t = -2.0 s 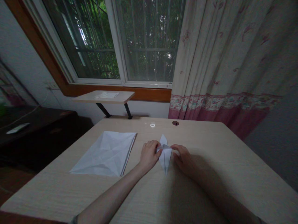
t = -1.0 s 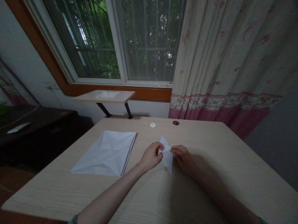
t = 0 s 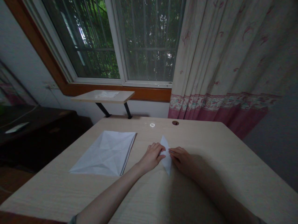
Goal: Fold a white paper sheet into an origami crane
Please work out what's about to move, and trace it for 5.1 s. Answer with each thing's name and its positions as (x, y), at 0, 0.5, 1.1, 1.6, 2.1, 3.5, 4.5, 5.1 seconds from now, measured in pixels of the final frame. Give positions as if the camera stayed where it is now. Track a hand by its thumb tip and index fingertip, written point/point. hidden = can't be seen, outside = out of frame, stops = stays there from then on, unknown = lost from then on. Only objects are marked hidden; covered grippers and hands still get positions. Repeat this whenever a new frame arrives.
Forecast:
left hand: (165, 156)/(165, 152) (169, 173)/(165, 152) (160, 149)/(163, 148) (156, 154)/(162, 148) (157, 156)/(163, 148) (159, 153)/(162, 146) (170, 163)/(164, 156) (164, 162)/(165, 155)
right hand: (172, 156)/(167, 155) (173, 156)/(167, 154) (173, 156)/(168, 152) (168, 166)/(166, 151) (171, 161)/(167, 149) (175, 152)/(173, 142) (175, 155)/(166, 149) (177, 156)/(168, 149)

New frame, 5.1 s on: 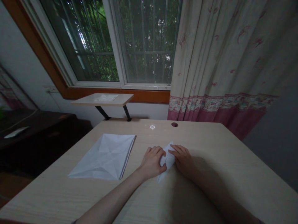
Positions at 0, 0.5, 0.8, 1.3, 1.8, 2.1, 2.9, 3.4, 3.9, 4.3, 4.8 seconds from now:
left hand: (164, 165)/(165, 157) (161, 161)/(166, 157) (160, 157)/(165, 156) (161, 163)/(165, 157) (165, 159)/(164, 159) (165, 158)/(163, 160) (161, 159)/(165, 156) (158, 161)/(165, 156) (157, 161)/(165, 156) (161, 157)/(165, 156) (164, 158)/(165, 155)
right hand: (177, 158)/(168, 152) (177, 160)/(168, 153) (176, 159)/(169, 151) (174, 160)/(168, 158) (173, 159)/(171, 160) (172, 157)/(171, 160) (174, 157)/(170, 159) (177, 162)/(170, 158) (179, 164)/(171, 158) (178, 159)/(171, 157) (178, 158)/(167, 152)

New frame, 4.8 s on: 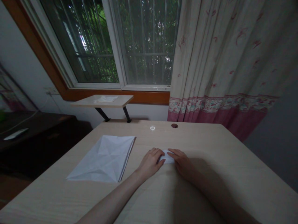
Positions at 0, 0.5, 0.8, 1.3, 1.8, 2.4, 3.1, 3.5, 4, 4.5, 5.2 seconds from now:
left hand: (164, 160)/(165, 157) (166, 162)/(167, 157) (164, 159)/(167, 156) (164, 159)/(166, 158) (168, 164)/(166, 156) (163, 159)/(167, 156) (168, 167)/(167, 158) (162, 165)/(166, 161) (160, 165)/(165, 163) (165, 161)/(167, 157) (162, 164)/(167, 159)
right hand: (178, 160)/(167, 154) (177, 160)/(167, 155) (176, 159)/(167, 155) (178, 158)/(169, 155) (179, 160)/(169, 156) (177, 161)/(169, 158) (175, 161)/(169, 158) (175, 160)/(170, 159) (174, 160)/(173, 163) (173, 159)/(172, 163) (174, 160)/(170, 161)

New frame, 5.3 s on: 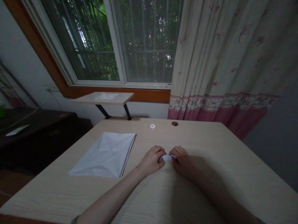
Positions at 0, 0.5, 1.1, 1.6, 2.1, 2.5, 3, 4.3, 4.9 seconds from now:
folded white origami paper: (167, 157) (168, 158) (167, 158) (168, 158) (167, 159) (167, 157) (166, 157) (166, 151) (167, 156)
left hand: (161, 160)/(167, 156) (160, 160)/(169, 156) (164, 162)/(169, 156) (166, 157)/(169, 157) (166, 154)/(168, 156) (164, 154)/(166, 152) (163, 153)/(162, 152) (164, 153)/(163, 153) (168, 158)/(165, 157)

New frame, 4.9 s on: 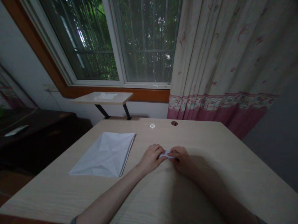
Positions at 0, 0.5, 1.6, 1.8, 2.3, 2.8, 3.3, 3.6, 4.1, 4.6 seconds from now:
left hand: (167, 158)/(165, 156) (167, 158)/(164, 155) (167, 161)/(166, 155) (167, 162)/(166, 155) (166, 162)/(163, 152) (165, 160)/(166, 154) (160, 152)/(164, 151) (160, 153)/(165, 152) (159, 155)/(164, 150) (160, 156)/(163, 151)
right hand: (172, 158)/(167, 156) (172, 157)/(167, 158) (175, 158)/(168, 159) (175, 156)/(169, 158) (173, 154)/(169, 155) (173, 155)/(167, 156) (173, 156)/(166, 157) (175, 158)/(167, 157) (174, 158)/(165, 150) (174, 158)/(165, 151)

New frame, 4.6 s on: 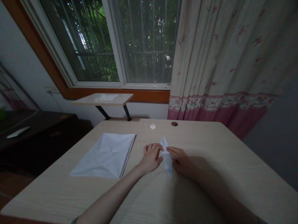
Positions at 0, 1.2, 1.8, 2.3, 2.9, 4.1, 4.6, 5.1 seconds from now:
folded white origami paper: (167, 157) (167, 160) (168, 163) (168, 163) (168, 159) (170, 141) (167, 140) (165, 145)
left hand: (160, 157)/(163, 151) (162, 157)/(163, 142) (162, 156)/(166, 150) (166, 157)/(166, 151) (165, 154)/(166, 150) (165, 156)/(170, 147) (165, 157)/(167, 143) (165, 155)/(166, 148)
right hand: (175, 159)/(166, 151) (171, 154)/(170, 142) (172, 155)/(166, 149) (172, 155)/(167, 148) (174, 151)/(172, 156) (178, 150)/(173, 146) (176, 153)/(170, 147) (172, 156)/(166, 152)

